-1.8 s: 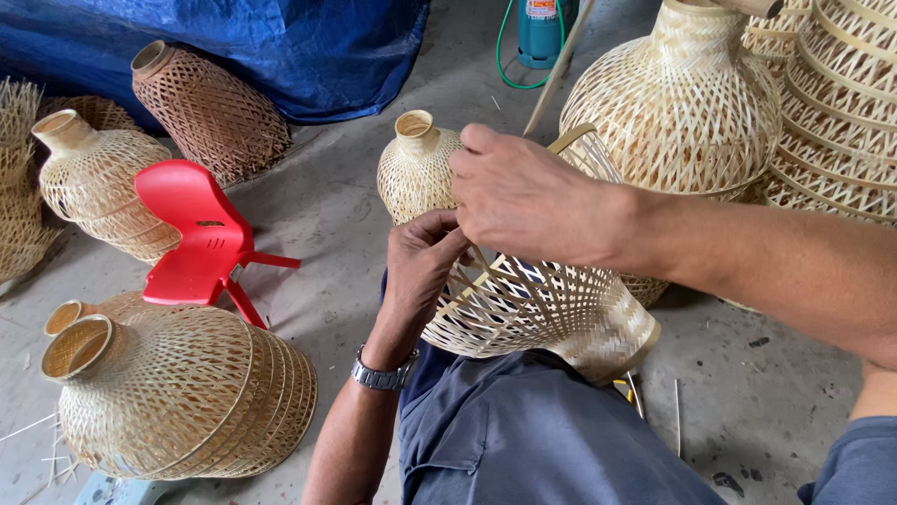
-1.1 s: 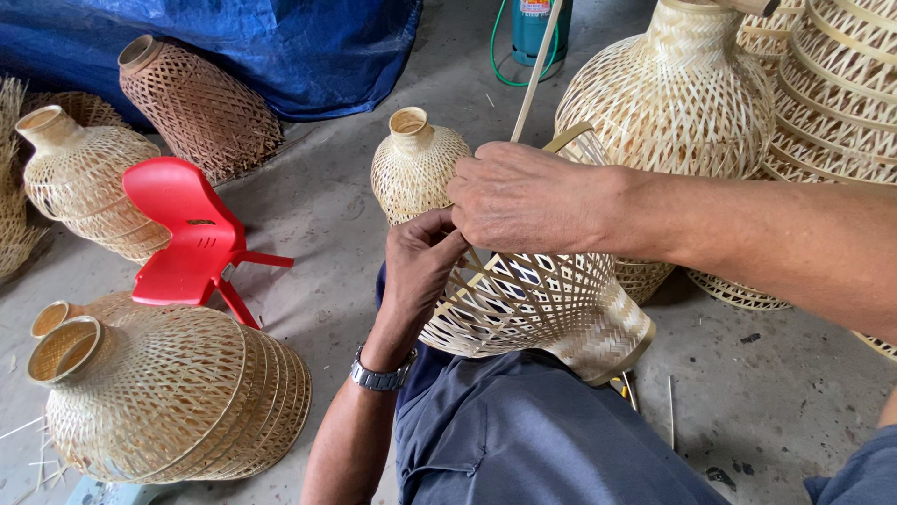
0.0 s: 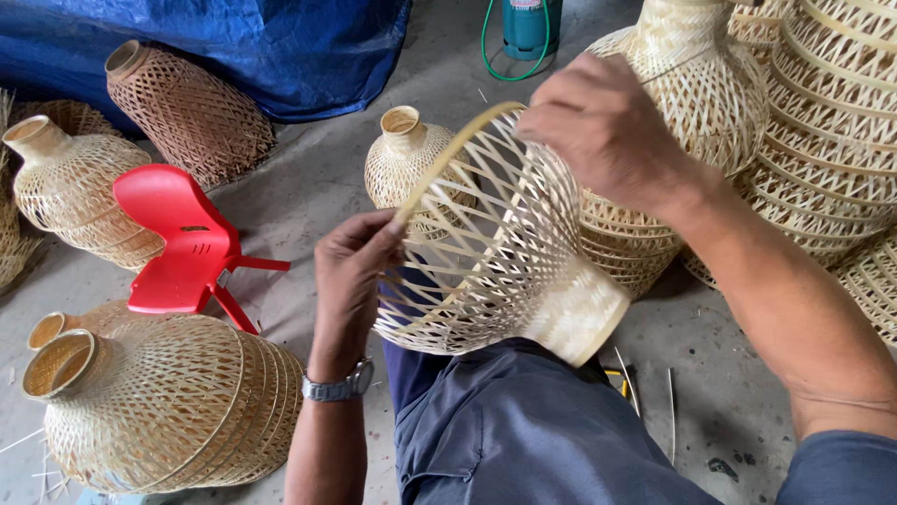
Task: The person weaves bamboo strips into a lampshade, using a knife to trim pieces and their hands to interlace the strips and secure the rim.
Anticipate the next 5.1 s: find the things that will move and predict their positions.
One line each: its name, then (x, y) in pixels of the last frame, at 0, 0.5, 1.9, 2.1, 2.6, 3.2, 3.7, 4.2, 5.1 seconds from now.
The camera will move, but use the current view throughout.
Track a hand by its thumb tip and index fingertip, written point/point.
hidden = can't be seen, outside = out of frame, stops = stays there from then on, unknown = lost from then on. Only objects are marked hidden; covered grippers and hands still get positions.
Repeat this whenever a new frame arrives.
woven bamboo lampshade with open lattice rim: (502, 245) (458, 202) (459, 208) (460, 209) (463, 210) stops
left hand: (395, 224)/(400, 213) (342, 214)/(351, 205) (376, 224)/(386, 213) stops
right hand: (514, 135)/(523, 136) (618, 259)/(615, 257) (418, 243)/(400, 218) (423, 246)/(406, 224) (424, 247)/(408, 225) (420, 251)/(406, 230) (420, 251)/(410, 231) (425, 249)/(411, 226) (429, 252)/(424, 226)

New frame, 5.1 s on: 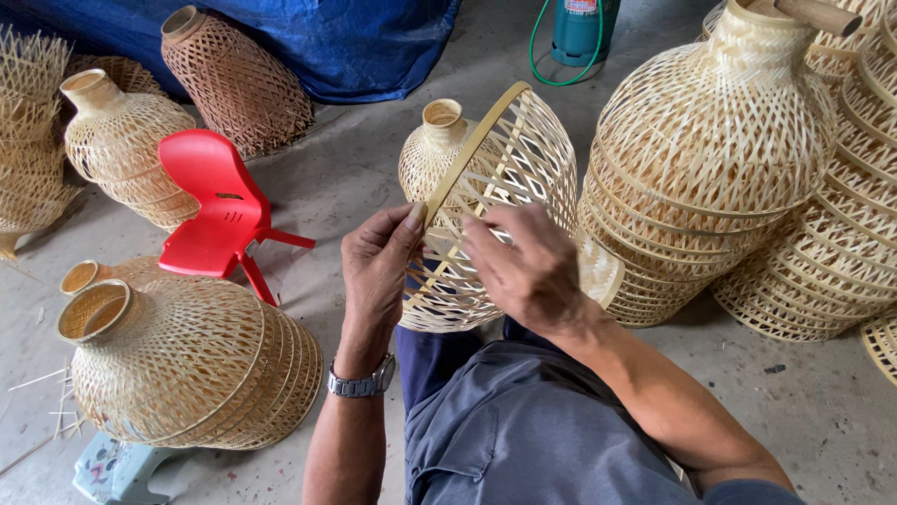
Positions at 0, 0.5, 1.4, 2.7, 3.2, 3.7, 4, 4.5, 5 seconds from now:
woven bamboo lampshade with open lattice rim: (506, 213) (486, 211) (506, 218) (523, 212) (535, 218) (540, 227) (539, 229) (537, 234) (527, 226)
left hand: (415, 216)/(423, 206) (379, 225)/(379, 206) (408, 225)/(394, 213) (432, 260)/(420, 238) (464, 286)/(456, 271) (473, 290)/(467, 276) (482, 303)/(484, 280) (485, 322)/(494, 286) (410, 268)/(374, 244)
right hand: (464, 247)/(463, 221) (613, 255)/(641, 220) (607, 256)/(601, 254) (618, 201)/(642, 220) (604, 210)/(629, 213) (589, 214)/(614, 214) (583, 220)/(612, 215) (573, 223)/(611, 233) (586, 205)/(614, 208)

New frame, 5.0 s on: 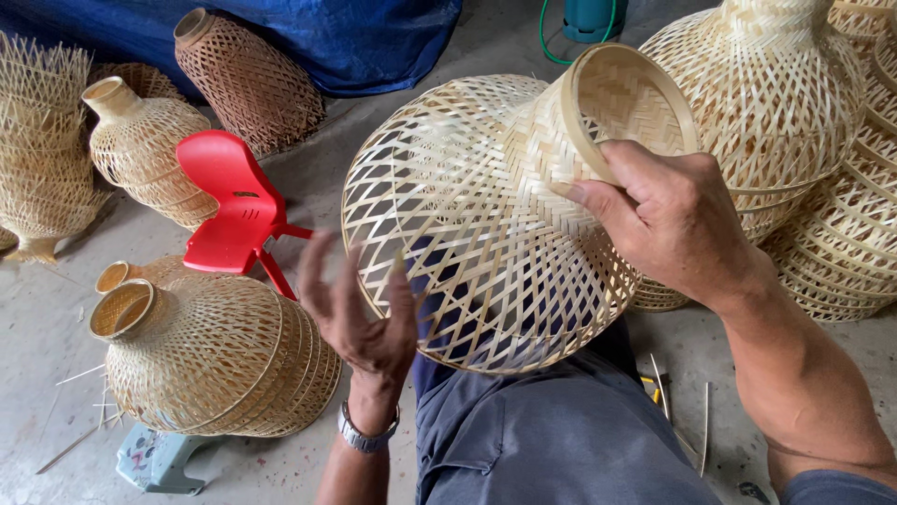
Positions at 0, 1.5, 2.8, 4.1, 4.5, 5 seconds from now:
woven bamboo lampshade with open lattice rim: (512, 213) (479, 239) (472, 240) (466, 243) stops
left hand: (398, 263)/(358, 241) (396, 300)/(495, 267) (375, 313)/(488, 272) (380, 334)/(480, 287) (386, 340)/(483, 278) (377, 341)/(477, 275)
right hand: (569, 188)/(599, 190) (530, 277)/(530, 260) (530, 272)/(519, 255) (537, 292)/(511, 265) (527, 283)/(511, 260) (522, 292)/(508, 258)

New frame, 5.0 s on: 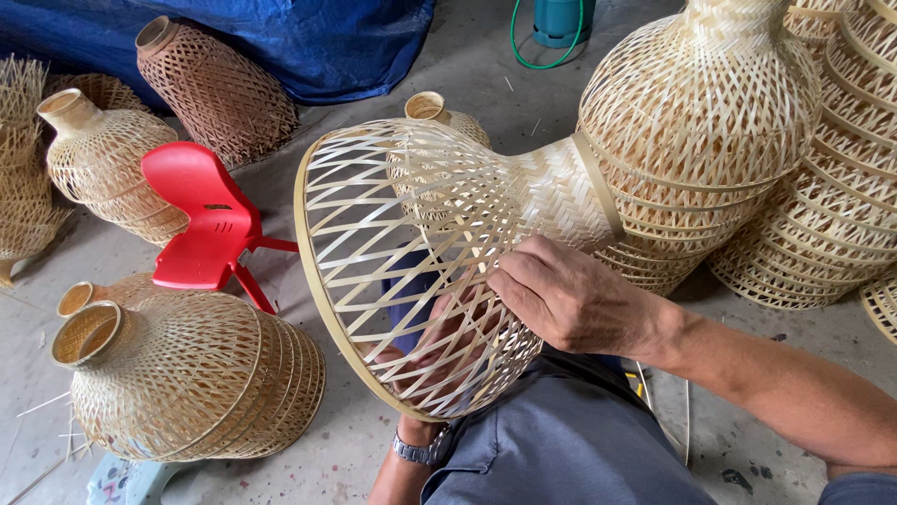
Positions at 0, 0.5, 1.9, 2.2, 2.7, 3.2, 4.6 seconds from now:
left hand: (367, 355)/(466, 284) (368, 354)/(460, 280) (387, 342)/(467, 273) (382, 345)/(467, 272) (370, 343)/(456, 273) (355, 353)/(447, 272) (359, 368)/(434, 268)

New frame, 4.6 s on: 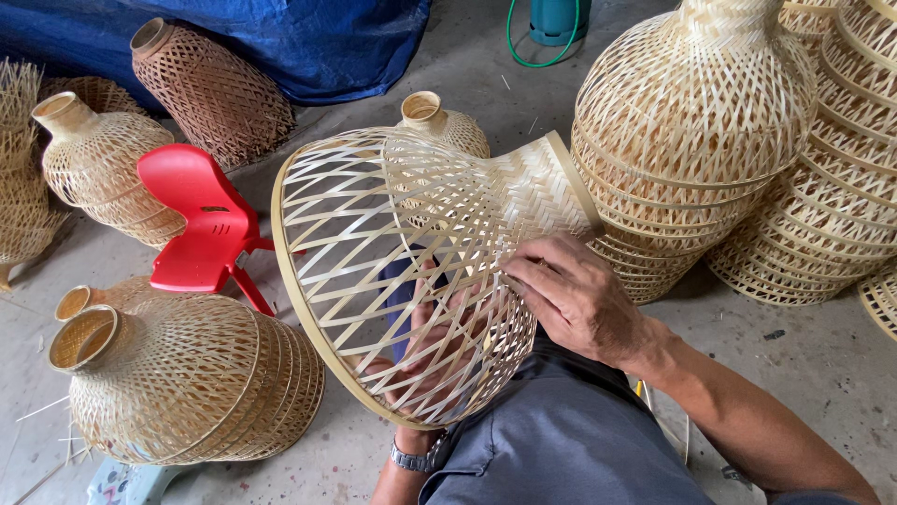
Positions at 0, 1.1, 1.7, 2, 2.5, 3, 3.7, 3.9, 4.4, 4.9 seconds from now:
woven bamboo lampshade with open lattice rim: (432, 260) (427, 256) (462, 225) (475, 229) (493, 235) (488, 229) (462, 242) (453, 253) (442, 260) (431, 265)
left hand: (355, 367)/(429, 267) (376, 337)/(427, 290) (378, 305)/(356, 297) (412, 306)/(408, 280) (437, 309)/(434, 273) (303, 318)/(283, 285) (361, 296)/(446, 240) (372, 307)/(457, 249) (379, 351)/(458, 292) (381, 363)/(457, 302)
right hand: (516, 287)/(506, 267) (539, 244)/(559, 224) (525, 234)/(545, 193) (523, 241)/(537, 175) (512, 228)/(520, 183) (536, 221)/(544, 182) (569, 222)/(590, 186) (586, 234)/(620, 190) (477, 299)/(468, 272) (473, 303)/(456, 267)

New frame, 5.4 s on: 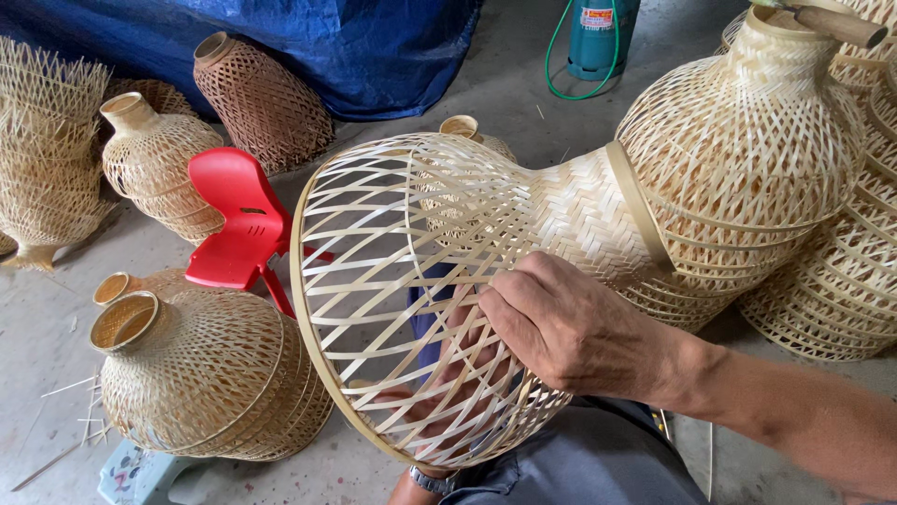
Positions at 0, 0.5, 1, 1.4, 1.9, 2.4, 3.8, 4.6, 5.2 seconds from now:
woven bamboo lampshade with open lattice rim: (462, 279) (466, 274) (480, 270) (481, 269) (482, 269) (482, 267) (475, 272) (467, 274) (461, 276)
left hand: (413, 368)/(484, 314) (410, 356)/(478, 301) (409, 344)/(472, 285) (415, 343)/(476, 283) (418, 338)/(477, 277) unknown
right hand: (507, 326)/(488, 288) (511, 318)/(497, 284) (518, 322)/(500, 288) (517, 323)/(501, 290) (515, 328)/(499, 289) (517, 318)/(499, 284) (533, 322)/(523, 296) (543, 319)/(539, 297) (538, 334)/(522, 301)

